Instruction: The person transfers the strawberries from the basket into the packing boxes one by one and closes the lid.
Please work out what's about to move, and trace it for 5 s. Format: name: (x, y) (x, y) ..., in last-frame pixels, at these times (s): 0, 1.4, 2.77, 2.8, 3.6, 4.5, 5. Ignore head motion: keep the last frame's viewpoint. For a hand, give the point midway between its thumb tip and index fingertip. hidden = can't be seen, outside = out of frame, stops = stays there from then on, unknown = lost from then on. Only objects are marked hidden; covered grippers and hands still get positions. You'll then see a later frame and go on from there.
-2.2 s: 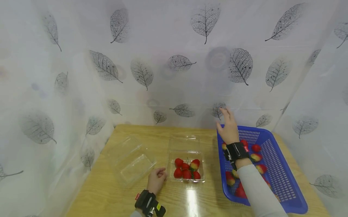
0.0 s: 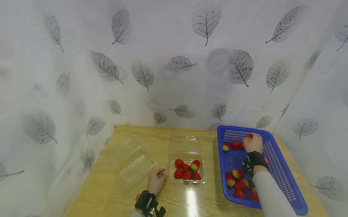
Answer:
red and yellow strawberry: (249, 139) (177, 158) (173, 170) stops
right hand: (249, 137) (175, 161) (171, 171) (171, 171) (222, 119) (222, 145) (226, 145)

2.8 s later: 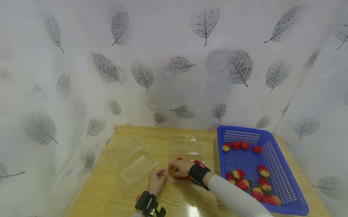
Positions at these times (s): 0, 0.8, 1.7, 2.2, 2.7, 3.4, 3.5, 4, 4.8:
red and yellow strawberry: (226, 148) (226, 148) (225, 146) (227, 146) (222, 122) (184, 137) (181, 144) (182, 163) (180, 165)
right hand: (171, 171) (222, 119) (223, 145) (226, 146) (219, 123) (182, 142) (179, 148) (178, 165) (177, 170)

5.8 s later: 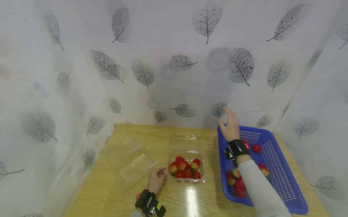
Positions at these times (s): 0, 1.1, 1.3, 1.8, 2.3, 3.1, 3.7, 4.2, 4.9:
red strawberry: hidden (234, 145) (234, 145) (232, 147) (235, 127) (192, 132) (189, 154) (188, 159) (189, 159)
right hand: (222, 114) (233, 145) (233, 146) (232, 149) (234, 126) (190, 133) (187, 157) (186, 162) (185, 144)

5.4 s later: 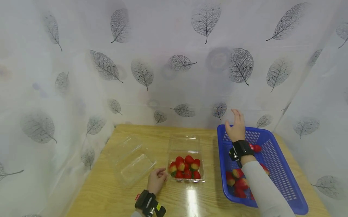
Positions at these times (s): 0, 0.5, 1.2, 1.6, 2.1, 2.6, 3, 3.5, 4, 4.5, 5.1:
red strawberry: hidden hidden (242, 145) (240, 147) (239, 129) (207, 115) (182, 134) (173, 158) (173, 163) (173, 158) (173, 158)
right hand: (229, 115) (246, 132) (241, 145) (240, 148) (236, 128) (205, 117) (180, 136) (170, 160) (171, 166) (178, 138) (194, 140)

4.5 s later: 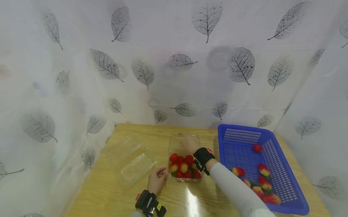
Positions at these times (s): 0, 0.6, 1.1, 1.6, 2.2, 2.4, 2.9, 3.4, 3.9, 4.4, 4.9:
clear plastic clamshell box: (185, 159) (185, 159) (185, 159) (186, 158) (185, 165) stops
left hand: (166, 172) (166, 172) (166, 172) (166, 172) (167, 172) (167, 172) (165, 170) (167, 172) (167, 172) (166, 172) (172, 165)
right hand: (179, 138) (194, 139) (197, 140) (205, 133) (204, 153) (207, 162) (204, 173) (204, 174) (204, 175) (204, 175) (197, 168)

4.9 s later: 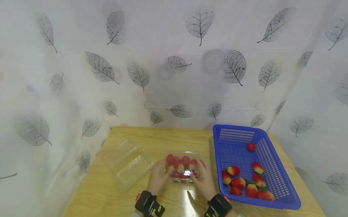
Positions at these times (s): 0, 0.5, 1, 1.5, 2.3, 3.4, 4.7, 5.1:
clear plastic clamshell box: (182, 166) (181, 166) (181, 163) (182, 155) (182, 141) (183, 134) stops
small red strawberry: (177, 160) (177, 160) (176, 158) (177, 149) (179, 137) (179, 131) stops
red and yellow strawberry: (170, 168) hidden hidden hidden hidden hidden (174, 136) (174, 136)
red and yellow strawberry: (179, 168) (180, 167) (180, 165) (181, 155) (182, 142) (182, 136) stops
red strawberry: (185, 160) (185, 160) (185, 158) (185, 149) (186, 137) (187, 131) stops
red strawberry: (170, 159) (170, 158) (169, 156) (170, 147) (173, 135) (173, 129) stops
left hand: (168, 166) (175, 173) (175, 170) (175, 159) (179, 143) (179, 138) (146, 139) (112, 164)
right hand: (193, 168) (189, 173) (188, 170) (188, 159) (190, 144) (190, 138) (165, 140) (152, 148)

